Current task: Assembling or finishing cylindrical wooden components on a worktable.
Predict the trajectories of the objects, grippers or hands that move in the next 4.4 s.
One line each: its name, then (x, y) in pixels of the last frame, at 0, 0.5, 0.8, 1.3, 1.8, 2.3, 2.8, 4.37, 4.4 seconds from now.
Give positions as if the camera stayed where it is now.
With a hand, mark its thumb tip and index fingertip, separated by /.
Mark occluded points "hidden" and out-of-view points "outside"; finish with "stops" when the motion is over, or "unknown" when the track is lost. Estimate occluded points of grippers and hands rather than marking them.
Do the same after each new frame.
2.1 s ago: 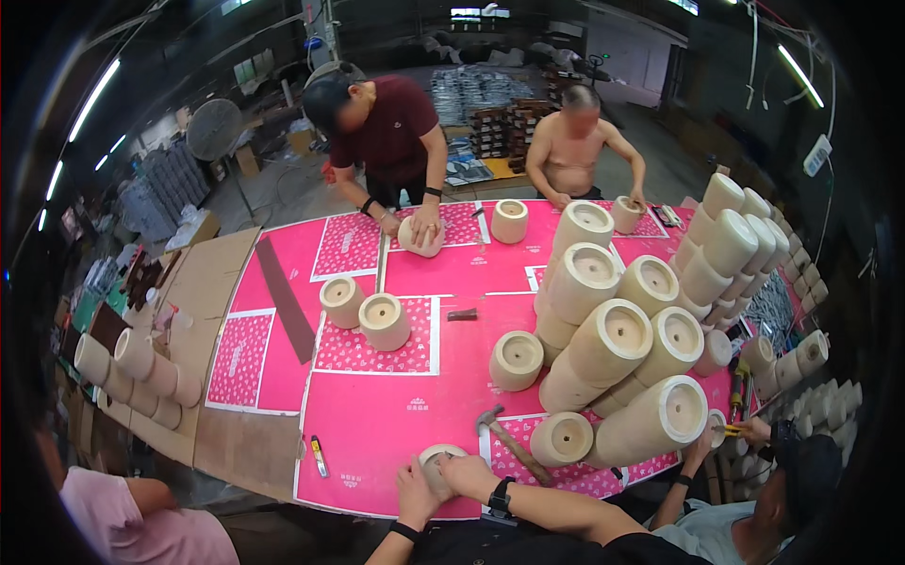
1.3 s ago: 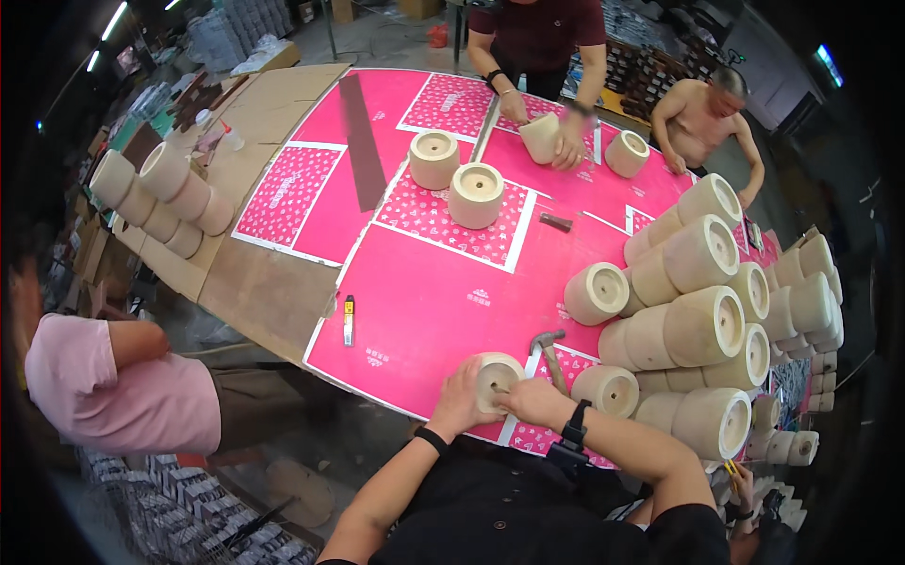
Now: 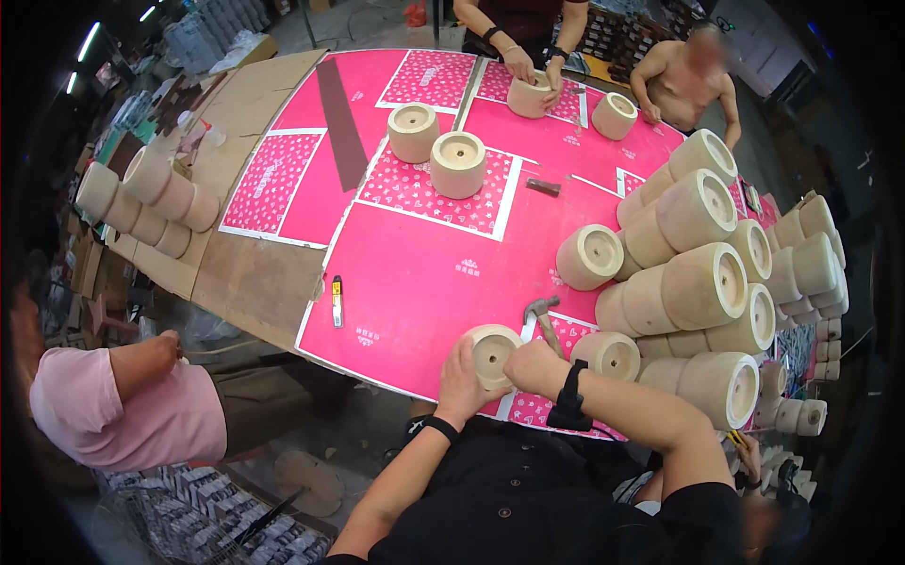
small folded sandpaper piece: hidden (481, 361) (510, 367) (494, 366) (491, 356) (488, 346) hidden hidden hidden
right hand: (515, 376)/(522, 374) (481, 356)/(477, 358) (510, 362)/(500, 361) (498, 381)/(498, 371) (497, 389)/(505, 388) (503, 339)/(501, 332) (513, 354)/(513, 348) (503, 381)/(510, 380) (499, 383)/(506, 385)

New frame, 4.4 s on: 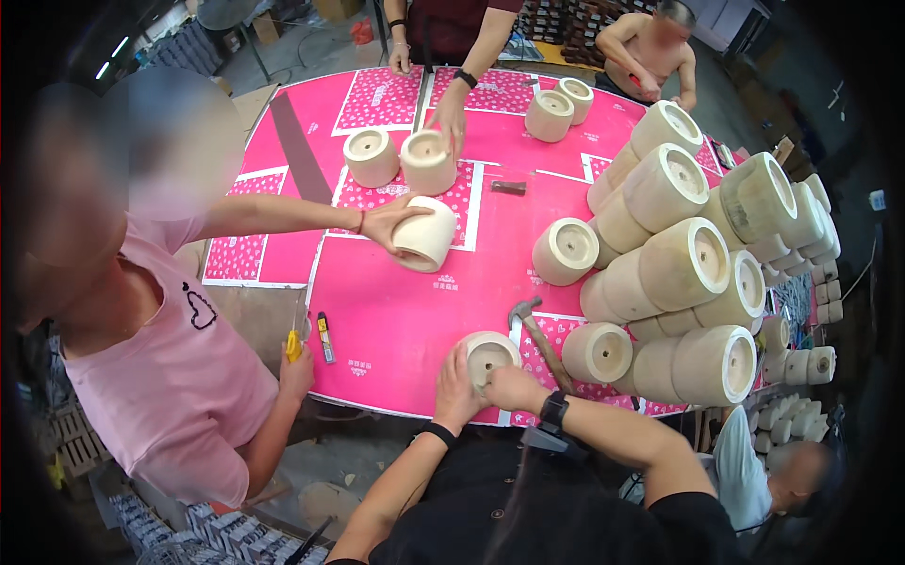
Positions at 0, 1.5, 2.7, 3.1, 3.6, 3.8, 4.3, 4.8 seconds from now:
pale wooden cylinder with center hole: (489, 363) (487, 365) (499, 374) (503, 371) stops
left hand: (493, 391)/(459, 343) (487, 398)/(464, 340) (493, 409)/(484, 343) (502, 399)/(481, 346) (510, 402)/(481, 358) (519, 404)/(483, 354) stops
right hand: (493, 392)/(500, 392) (478, 396)/(491, 400) (521, 383)/(522, 378) (494, 371)/(485, 372) (492, 386)/(493, 379) (510, 380)/(494, 370) (515, 373)/(513, 363) (490, 374)/(481, 381)

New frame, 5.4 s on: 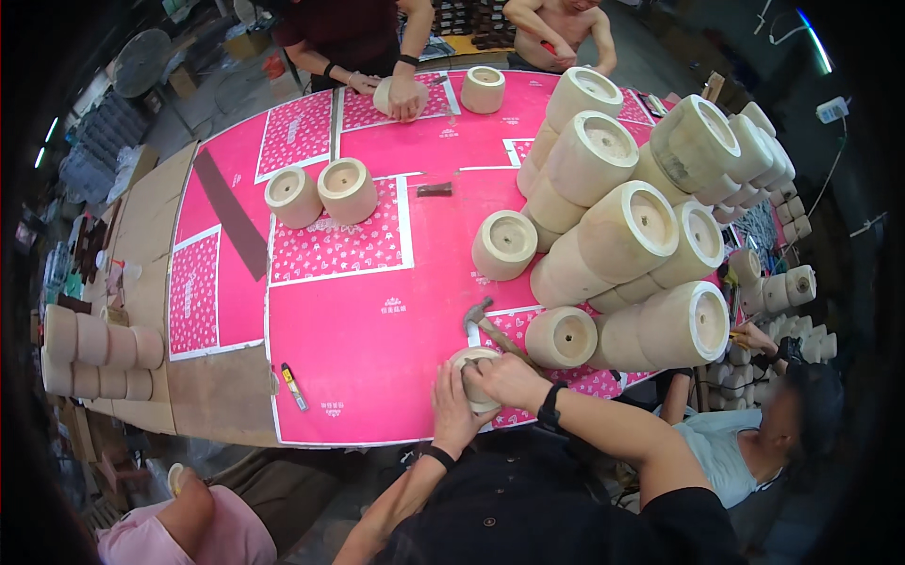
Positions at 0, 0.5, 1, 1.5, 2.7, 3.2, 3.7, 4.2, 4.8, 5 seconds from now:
pale wooden cylinder with center hole: (477, 379) (476, 379) (472, 379) (474, 380) (476, 381) (474, 377) (330, 337) (310, 339) stops
pale wooden cylinder with center hole: (561, 338) (561, 338) (561, 338) (561, 338) (561, 338) (561, 338) (560, 336) (477, 354) (433, 376) (435, 376)
small folded sandpaper piece: (471, 367) (547, 363) (525, 358) hidden hidden (498, 365) (550, 354) (476, 395) (446, 371) (420, 369)
left hand: (494, 405)/(451, 367) (475, 415)/(474, 401) (466, 414)/(458, 384) (473, 414)/(448, 366) (480, 415)/(452, 364) (475, 409)/(474, 392) (339, 369)/(333, 354) (401, 380)/(383, 355) (417, 380)/(399, 362) (414, 378)/(400, 361)
right hand: (480, 384)/(475, 371) (537, 372)/(548, 351) (525, 368)/(527, 348) (469, 409)/(475, 402) (501, 399)/(498, 390) (501, 383)/(504, 363) (550, 366)/(557, 351) (495, 388)/(494, 381) (463, 387)/(446, 374) (443, 381)/(428, 375)

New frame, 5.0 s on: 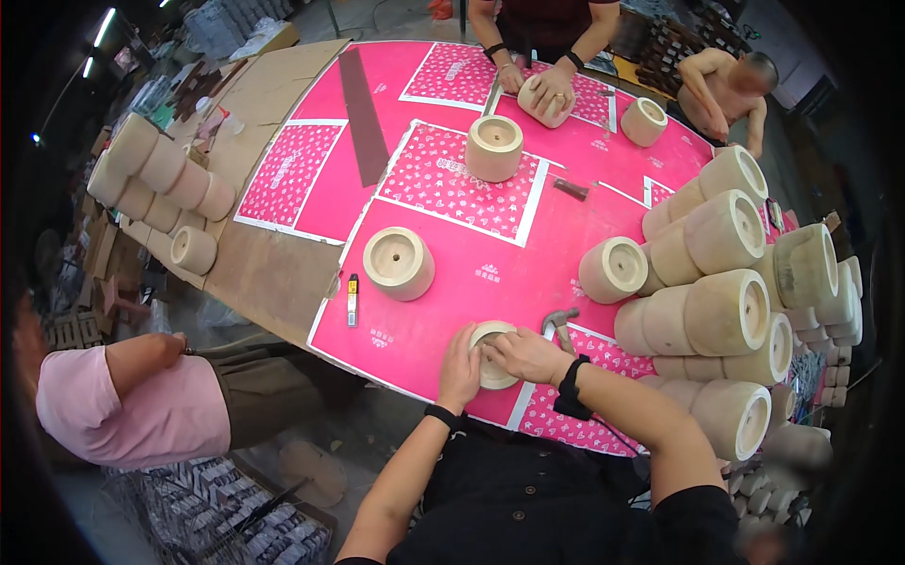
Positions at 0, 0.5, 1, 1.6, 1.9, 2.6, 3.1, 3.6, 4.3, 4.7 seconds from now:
pale wooden cylinder with center hole: (495, 355) (498, 353) (497, 352) (496, 352) (501, 351) (506, 362) stops
small folded sandpaper piece: (488, 342) (498, 356) (488, 342) (489, 339) (493, 342) (501, 350) (502, 350) (500, 356) stops
left hand: (476, 347)/(471, 325) (477, 347)/(471, 328) (478, 346)/(472, 325) (478, 345)/(472, 325) (479, 346)/(473, 327) (505, 392)/(476, 342) (508, 400)/(488, 340) (512, 400)/(483, 341) stops
right hand: (502, 364)/(492, 351) (498, 372)/(500, 370) (498, 367)/(492, 359) (503, 356)/(495, 341) (504, 382)/(513, 383) (490, 357)/(493, 352) (516, 371)/(512, 361) (493, 363)/(486, 362) (514, 384)/(511, 371) (512, 395)/(516, 389)

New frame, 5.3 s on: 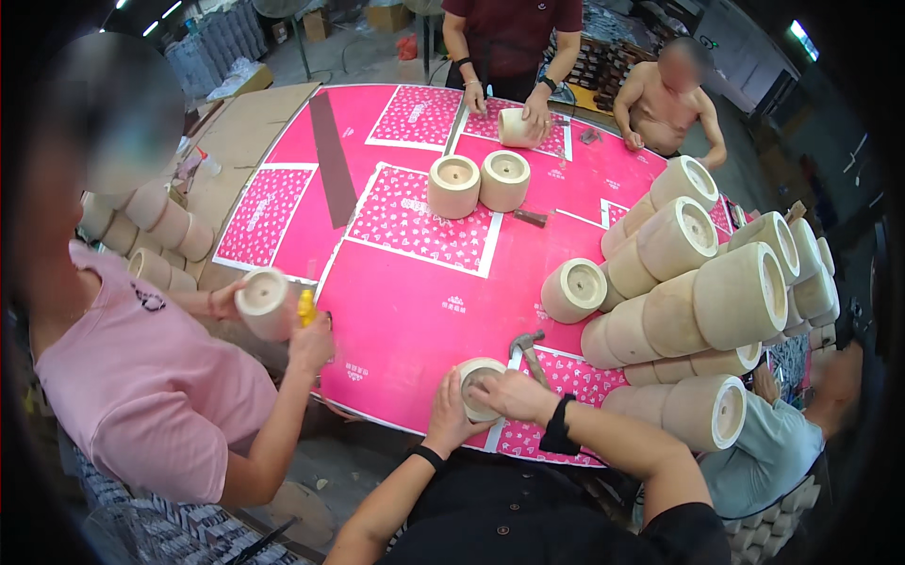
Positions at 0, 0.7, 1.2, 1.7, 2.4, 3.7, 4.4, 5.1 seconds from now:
pale wooden cylinder with center hole: (479, 388) (481, 389) (484, 389) (473, 386) (482, 391) (470, 385) (476, 390) (458, 364)
small folded sandpaper piece: (474, 387) (486, 383) hidden hidden hidden (470, 391) (494, 394) hidden
left hand: (492, 423)/(453, 370) (490, 420)/(452, 371) (494, 419)/(455, 371) (499, 426)/(467, 372) (470, 416)/(479, 356) (463, 416)/(454, 347) (470, 417)/(452, 358) (463, 404)/(459, 347)
right hand: (486, 395)/(474, 384) (496, 398)/(489, 386) (509, 390)/(507, 384) (484, 384)/(478, 373) (469, 418)/(470, 422) (472, 402)/(476, 392) (486, 390)/(487, 391) (452, 394)/(462, 378)

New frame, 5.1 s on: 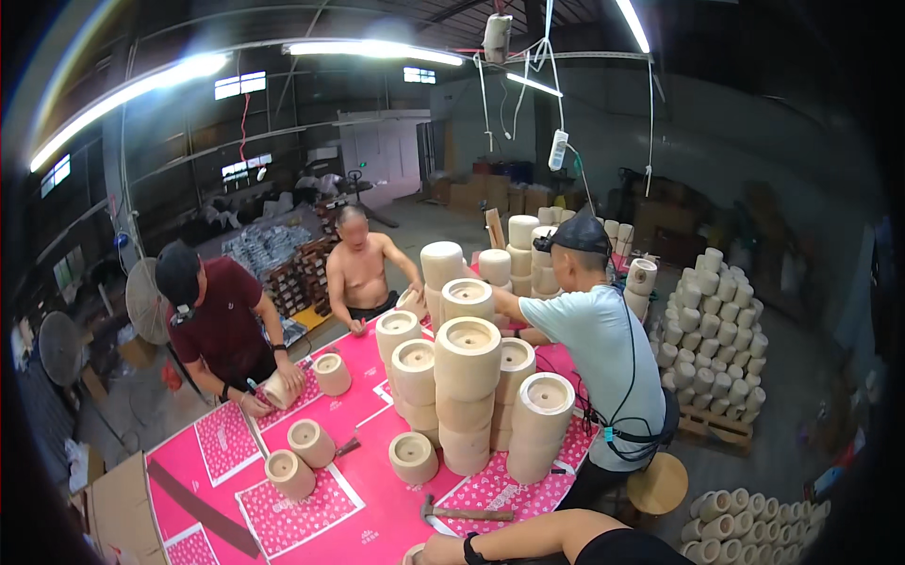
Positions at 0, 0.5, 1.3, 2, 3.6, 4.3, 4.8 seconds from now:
pale wooden cylinder with center hole: (417, 557) (431, 562) (429, 562) (427, 562) (427, 561) outside (360, 505)
left hand: outside/(405, 549) outside/(401, 552) outside/(405, 556) outside/(408, 556) outside/(429, 554) outside (459, 431)/(426, 386)
right hand: outside/(428, 560) outside (458, 557)/(460, 555) (436, 545)/(433, 549) outside (497, 553)/(492, 551) (506, 536)/(500, 537)

